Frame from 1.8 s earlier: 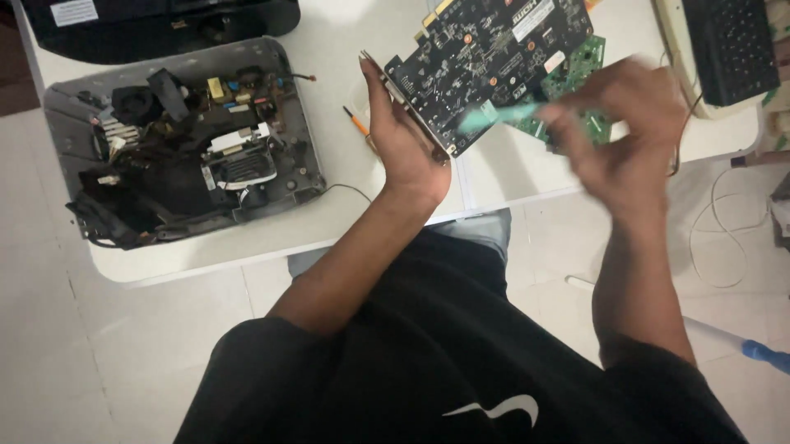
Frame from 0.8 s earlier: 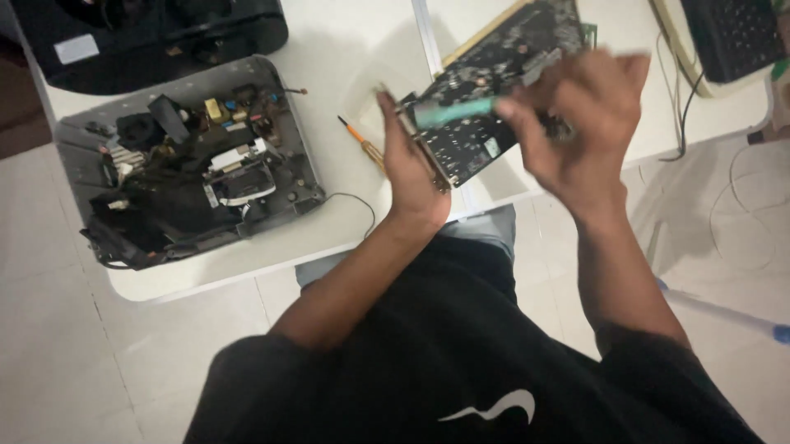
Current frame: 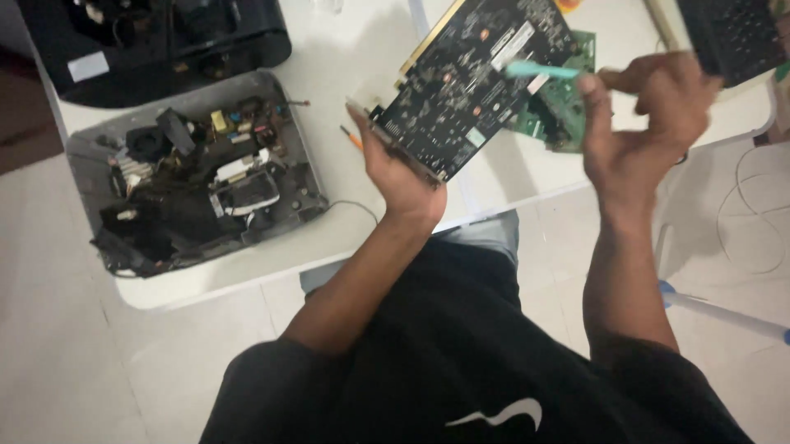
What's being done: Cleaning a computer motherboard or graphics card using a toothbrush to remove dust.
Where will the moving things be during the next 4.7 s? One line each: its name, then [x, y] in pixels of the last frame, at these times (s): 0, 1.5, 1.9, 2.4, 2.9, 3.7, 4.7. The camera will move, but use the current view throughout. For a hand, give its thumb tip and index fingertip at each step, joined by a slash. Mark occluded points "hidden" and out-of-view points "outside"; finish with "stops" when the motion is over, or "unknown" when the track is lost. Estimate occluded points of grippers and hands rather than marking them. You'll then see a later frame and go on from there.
black graphics card: [469, 80] [494, 93] [491, 91] [451, 73] [460, 75] [452, 87] [460, 91]
mint green toothbrush: [568, 74] [492, 108] [532, 94] [518, 139] [545, 132] [567, 109] [545, 91]
left hand: [352, 113]/[392, 70] [380, 117]/[437, 92] [372, 117]/[419, 84] [338, 116]/[386, 72] [351, 113]/[398, 75] [349, 114]/[396, 78] [352, 119]/[399, 82]
right hand: [582, 72]/[598, 84] [531, 114]/[525, 130] [562, 88]/[568, 106] [563, 141]/[553, 155] [572, 127]/[588, 155] [585, 108]/[598, 130] [567, 89]/[575, 103]

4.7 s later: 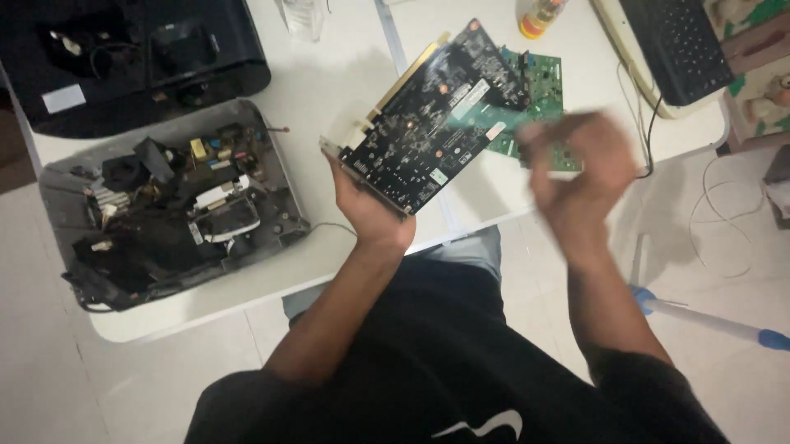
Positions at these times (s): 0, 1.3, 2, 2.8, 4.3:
black graphics card: [430, 121] [434, 131] [441, 148] [443, 139] [434, 113]
mint green toothbrush: [509, 121] [462, 140] [460, 131] [437, 190] [440, 183]
left hand: [327, 149]/[372, 113] [326, 152]/[370, 121] [342, 147]/[399, 131] [346, 133]/[398, 128] [328, 124]/[363, 97]
right hand: [529, 119]/[536, 132] [477, 138]/[496, 155] [471, 126]/[497, 147] [444, 187]/[472, 198] [454, 179]/[465, 191]

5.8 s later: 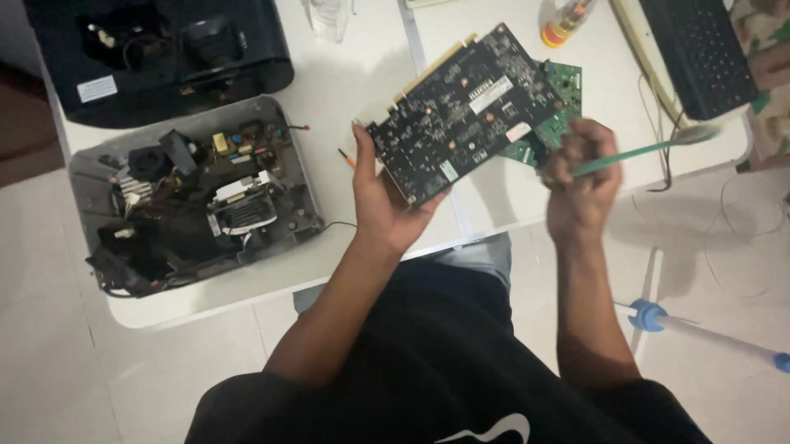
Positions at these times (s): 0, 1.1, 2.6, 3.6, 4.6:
black graphics card: [462, 116] [533, 118] [504, 116] [349, 84] [361, 90]
mint green toothbrush: [623, 155] [638, 72] hidden [491, 107] [470, 124]
left hand: [355, 117]/[417, 124] [388, 155]/[464, 149] [472, 177]/[475, 165] [248, 94]/[246, 75] [259, 115]/[256, 98]
right hand: [588, 176]/[580, 126] [582, 133]/[598, 30] [564, 52]/[514, 73] [499, 119]/[501, 127] [451, 122]/[455, 120]

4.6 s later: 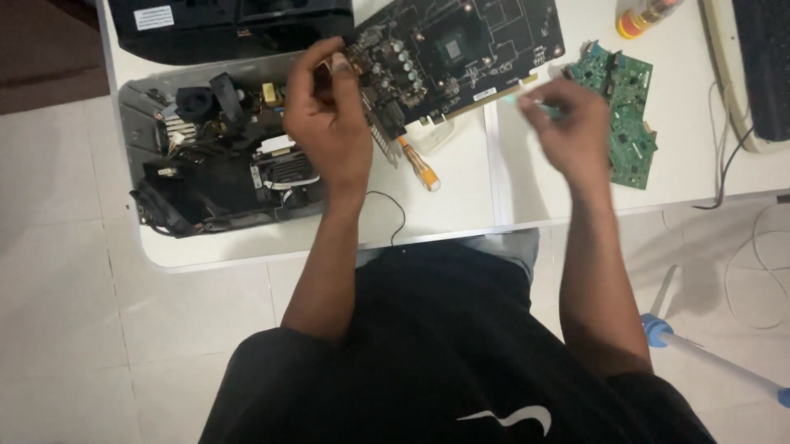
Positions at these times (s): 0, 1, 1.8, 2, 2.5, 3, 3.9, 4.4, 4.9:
black graphics card: [451, 52] [534, 132] [551, 214] [554, 209] [553, 204] [556, 188] [545, 163] [399, 69] [390, 70]
mint green toothbrush: [541, 107] [574, 115] [567, 135] [561, 142] [565, 144] [542, 156] [573, 121] [469, 119] [463, 111]
left hand: [339, 63]/[339, 44] [474, 108]/[477, 96] [509, 150]/[518, 150] [513, 150]/[523, 147] [527, 144]/[527, 144] [519, 126]/[522, 123] [501, 103]/[498, 96] [290, 60]/[301, 59] [294, 63]/[299, 50]
right hand: [521, 102]/[526, 101] [589, 108]/[600, 115] [583, 115]/[590, 122] [570, 128]/[579, 126] [571, 130]/[582, 140] [564, 138]/[586, 143] [611, 98]/[616, 112] [482, 114]/[487, 110] [488, 111]/[477, 104]

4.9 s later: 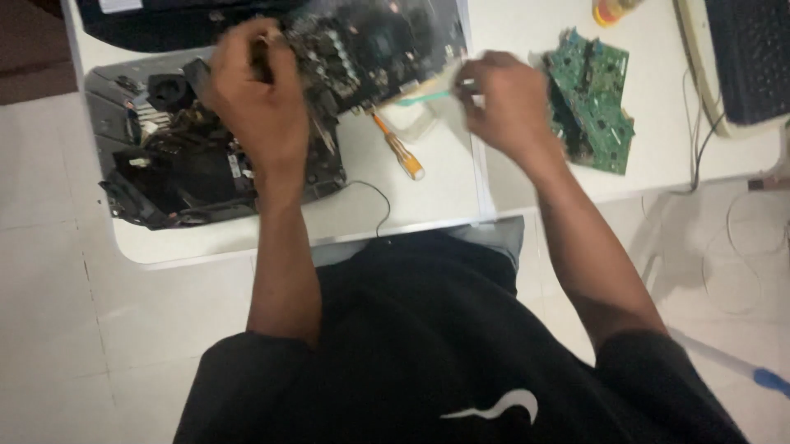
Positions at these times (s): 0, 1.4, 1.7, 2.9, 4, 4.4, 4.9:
black graphics card: [368, 47] [512, 178] [514, 174] [519, 156] [513, 107] [525, 45] [549, 40]
mint green toothbrush: [444, 95] [512, 127] [533, 104] [519, 132] [628, 47] [563, 181] [544, 225]
left hand: [267, 38]/[272, 24] [483, 110]/[473, 118] [482, 113]/[480, 115] [485, 96]/[482, 99] [450, 70]/[452, 72] [447, 48]/[442, 48] [473, 67]/[469, 47]
right hand: [469, 94]/[458, 87] [518, 111]/[553, 107] [526, 97]/[564, 96] [530, 117]/[566, 106] [670, 35]/[689, 45] [491, 161]/[529, 133] [525, 144]/[532, 149]

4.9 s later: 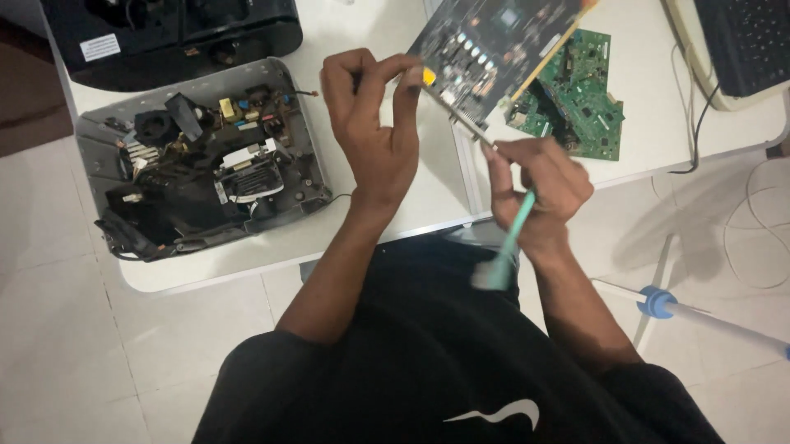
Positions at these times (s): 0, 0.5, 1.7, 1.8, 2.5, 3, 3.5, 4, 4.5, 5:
black graphics card: [494, 43] [459, 64] [316, 71] [306, 64] [455, 70] [461, 68] [432, 55] [437, 49] [432, 40] [458, 61]
mint green toothbrush: [516, 227] [489, 255] [412, 112] [427, 110] [513, 131] [503, 127] [529, 108] [471, 123] [460, 146] [442, 110]
left hand: [417, 80]/[416, 59] [406, 82]/[420, 86] [192, 101]/[258, 95] [187, 106]/[267, 95] [312, 79]/[371, 111] [326, 82]/[385, 122] [323, 70]/[371, 111] [338, 95]/[385, 117] [325, 78]/[375, 107] [363, 90]/[389, 121]
right hand: [488, 147]/[497, 151] [447, 178]/[458, 178] [423, 107]/[428, 108] [432, 107]/[438, 107] [547, 111]/[573, 122] [528, 107]/[565, 130] [553, 112]/[566, 125] [490, 152]/[494, 165] [481, 165]/[480, 160] [467, 143]/[467, 138]

